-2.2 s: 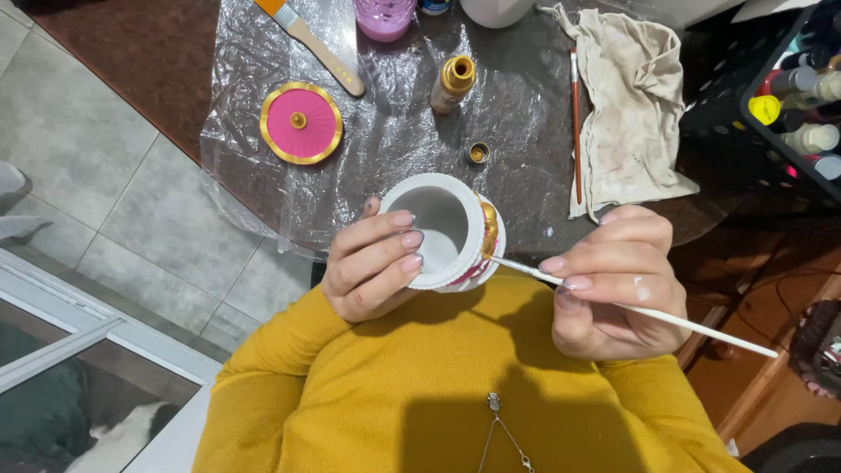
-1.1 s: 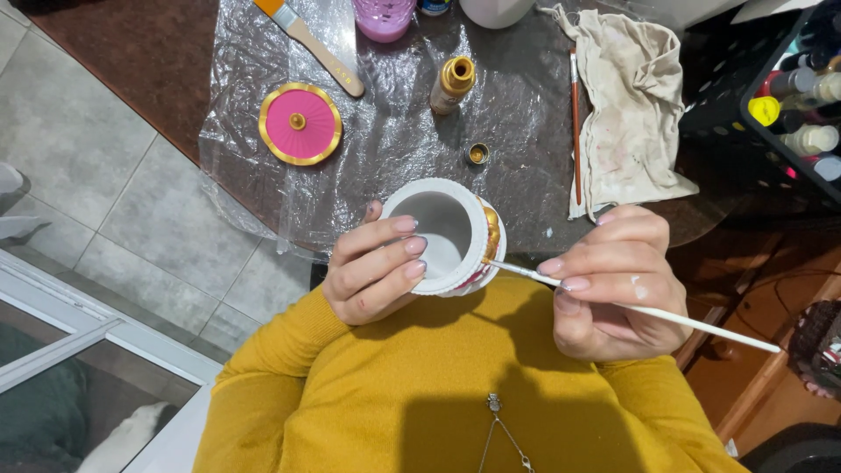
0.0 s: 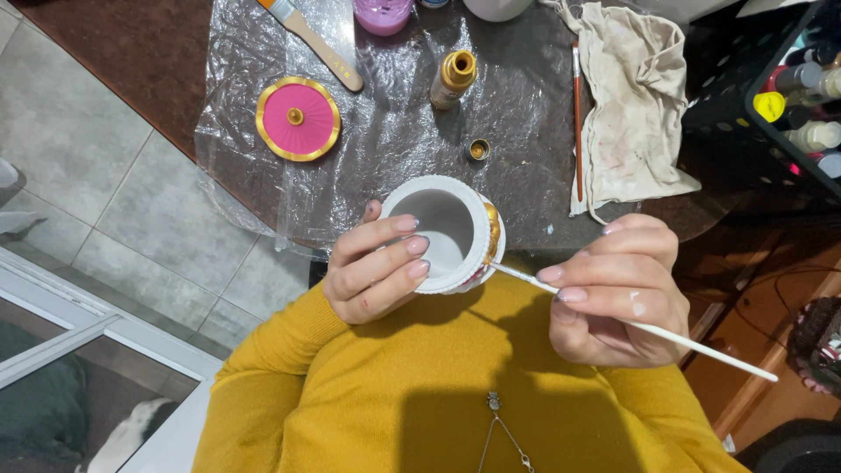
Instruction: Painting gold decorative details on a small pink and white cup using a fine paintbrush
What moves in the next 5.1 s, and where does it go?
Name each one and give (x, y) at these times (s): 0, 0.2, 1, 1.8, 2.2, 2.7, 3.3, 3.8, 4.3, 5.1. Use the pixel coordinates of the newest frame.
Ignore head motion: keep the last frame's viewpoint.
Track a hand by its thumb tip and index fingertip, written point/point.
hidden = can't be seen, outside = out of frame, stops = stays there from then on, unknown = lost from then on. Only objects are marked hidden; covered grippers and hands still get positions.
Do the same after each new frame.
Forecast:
pink and white carousel cup: (442, 235) (442, 235) (441, 235) (442, 232) (442, 232) (443, 234) (443, 236) (442, 238) (446, 239) (490, 244)
fine white paintbrush: (631, 322) (631, 326) (633, 331) (627, 333) (629, 333) (620, 322) (620, 319) (629, 315) (635, 311) (718, 224)
left hand: (411, 269)/(418, 265) (411, 270)/(418, 267) (416, 263)/(423, 266) (414, 262)/(423, 263) (414, 272)/(419, 261) (417, 273)/(412, 261) (419, 271)/(410, 261) (417, 273)/(407, 263) (419, 273)/(409, 263) (483, 299)/(452, 209)
right hand: (562, 300)/(570, 295) (558, 304)/(566, 298) (562, 300)/(568, 301) (560, 305)/(565, 305) (561, 306)/(569, 303) (555, 300)/(565, 292) (555, 301)/(565, 292) (563, 296)/(573, 291) (567, 294)/(573, 284) (599, 227)/(639, 224)

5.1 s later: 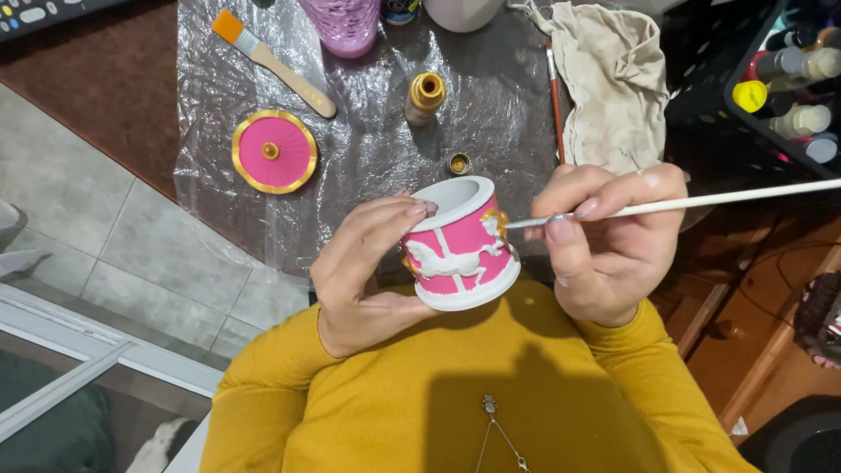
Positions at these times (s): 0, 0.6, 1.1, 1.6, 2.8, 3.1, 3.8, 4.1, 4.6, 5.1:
pink and white carousel cup: (457, 244) (451, 243) (378, 224) (392, 229) (411, 255) stops
fine white paintbrush: (673, 205) (651, 218) (524, 167) (508, 158) (561, 170) (561, 174) stops
left hand: (456, 300)/(416, 213) (453, 297)/(414, 214) (393, 255)/(321, 200) (409, 270)/(342, 207) (419, 296)/(377, 222) (426, 299)/(379, 219) stops
right hand: (558, 218)/(598, 212) (531, 216)/(568, 213) (487, 167)/(481, 167) (479, 157)/(475, 155) (488, 203)/(504, 194) (484, 207)/(499, 195) (485, 207)/(500, 198) stops

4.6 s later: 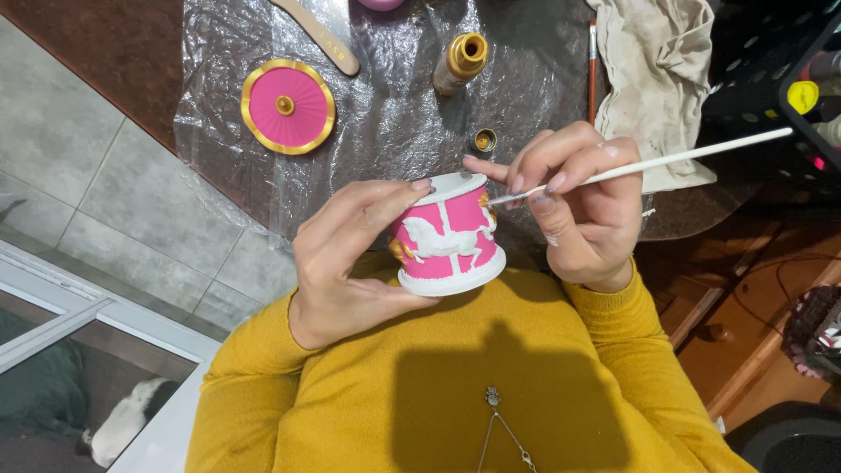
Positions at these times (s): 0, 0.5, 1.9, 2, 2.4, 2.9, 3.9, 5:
fine white paintbrush: (640, 166) (641, 166) (636, 173) (634, 174) (633, 175) (631, 177) (631, 174) (639, 191)
right hand: (540, 192)/(562, 186) (541, 194)/(564, 188) (538, 200)/(562, 195) (538, 202)/(562, 198) (538, 199)/(560, 196) (537, 204)/(560, 200) (540, 200)/(562, 195) (543, 208)/(561, 205)

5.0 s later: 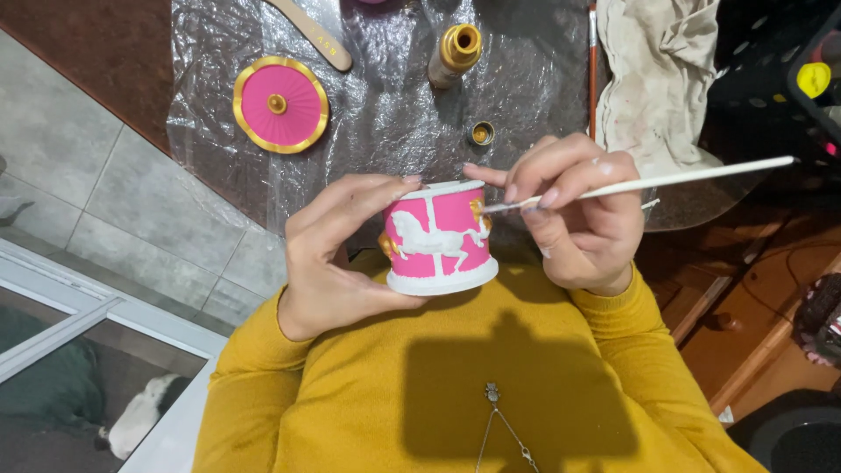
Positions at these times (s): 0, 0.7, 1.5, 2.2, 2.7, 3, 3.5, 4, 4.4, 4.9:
pink and white carousel cup: (439, 239) (441, 242) (440, 242) (439, 244) (426, 258) (421, 264) (435, 267) (463, 210) (466, 222) (484, 231)
fine white paintbrush: (636, 184) (642, 183) (642, 181) (645, 190) (707, 198) (680, 205) (527, 220) (554, 191) (553, 184) (555, 157)
left hand: (443, 282)/(409, 187) (443, 284)/(411, 190) (439, 285)/(407, 187) (438, 293)/(408, 187) (399, 301)/(391, 193) (395, 309)/(381, 225) (411, 311)/(385, 225) (441, 247)/(434, 194) (464, 266)/(446, 196) (512, 296)/(432, 246)
right hand: (536, 204)/(555, 200) (542, 199)/(566, 198) (542, 198)/(565, 196) (543, 208)/(566, 206) (668, 188)/(702, 187) (649, 197)/(680, 197) (472, 308)/(497, 198) (481, 242)/(519, 175) (483, 263)/(516, 168) (505, 244)/(536, 164)

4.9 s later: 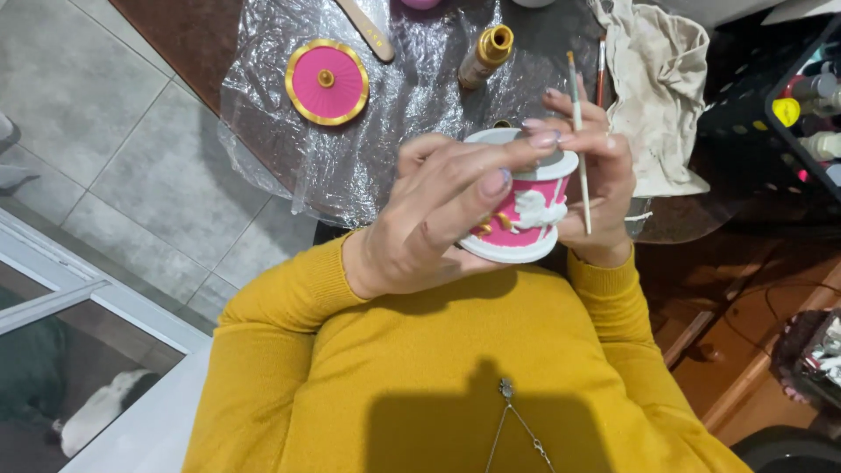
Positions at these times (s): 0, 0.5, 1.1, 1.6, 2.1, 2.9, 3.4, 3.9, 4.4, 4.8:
pink and white carousel cup: (519, 197) (510, 189) (419, 173) (430, 188) (436, 189) (467, 222) stops
fine white paintbrush: (580, 142) (597, 154) (634, 156) (557, 158) (669, 161) (646, 158) (639, 158) (639, 175) stops
left hand: (542, 256)/(499, 176) (490, 242)/(446, 132) (424, 213)/(369, 139) (432, 234)/(383, 154) (435, 241)/(394, 154) (473, 268)/(468, 161) (472, 273)/(467, 162) (474, 276)/(469, 165) stops
right hand: (528, 222)/(563, 146) (518, 232)/(575, 158) (588, 142)/(573, 137) (535, 151)/(519, 145) (601, 152)/(613, 155) (571, 186)/(553, 188) (559, 184)/(541, 184) (556, 194)/(540, 198) stops

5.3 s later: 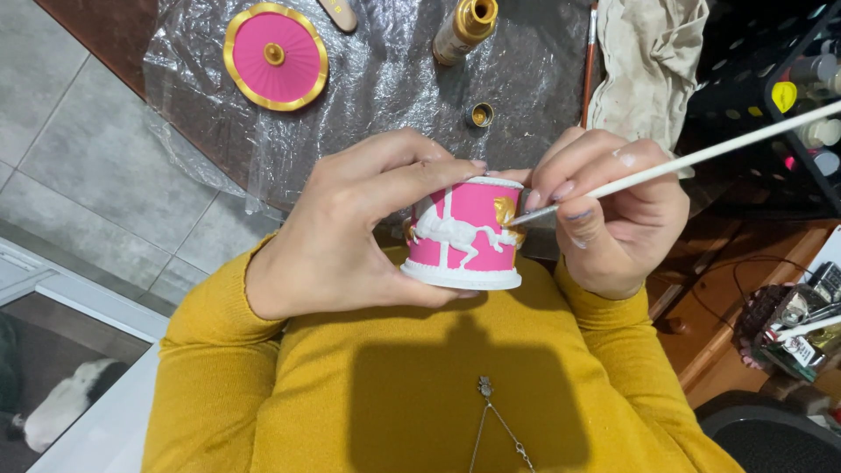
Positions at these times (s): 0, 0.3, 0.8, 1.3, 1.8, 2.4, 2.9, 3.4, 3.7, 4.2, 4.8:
fine white paintbrush: (675, 164) (672, 177) (669, 176) (669, 182) (669, 178) (668, 180) (676, 187) (681, 197) (685, 206) stops
left hand: (478, 286)/(481, 169) (478, 288)/(480, 170) (476, 287)/(477, 169) (475, 286)/(479, 171) (476, 285)/(476, 170) (476, 287)/(477, 169) (470, 281)/(478, 170) (472, 278)/(477, 173) (471, 272)/(474, 171) stops
right hand: (571, 198)/(566, 198) (567, 199)/(569, 196) (566, 194)/(568, 197) (562, 197)/(565, 200) (562, 198)/(558, 201) (562, 198)/(558, 201) (567, 197)/(558, 202) (575, 209)/(558, 209) (568, 216)/(546, 212) (569, 217)/(545, 211) (582, 214)/(556, 209)

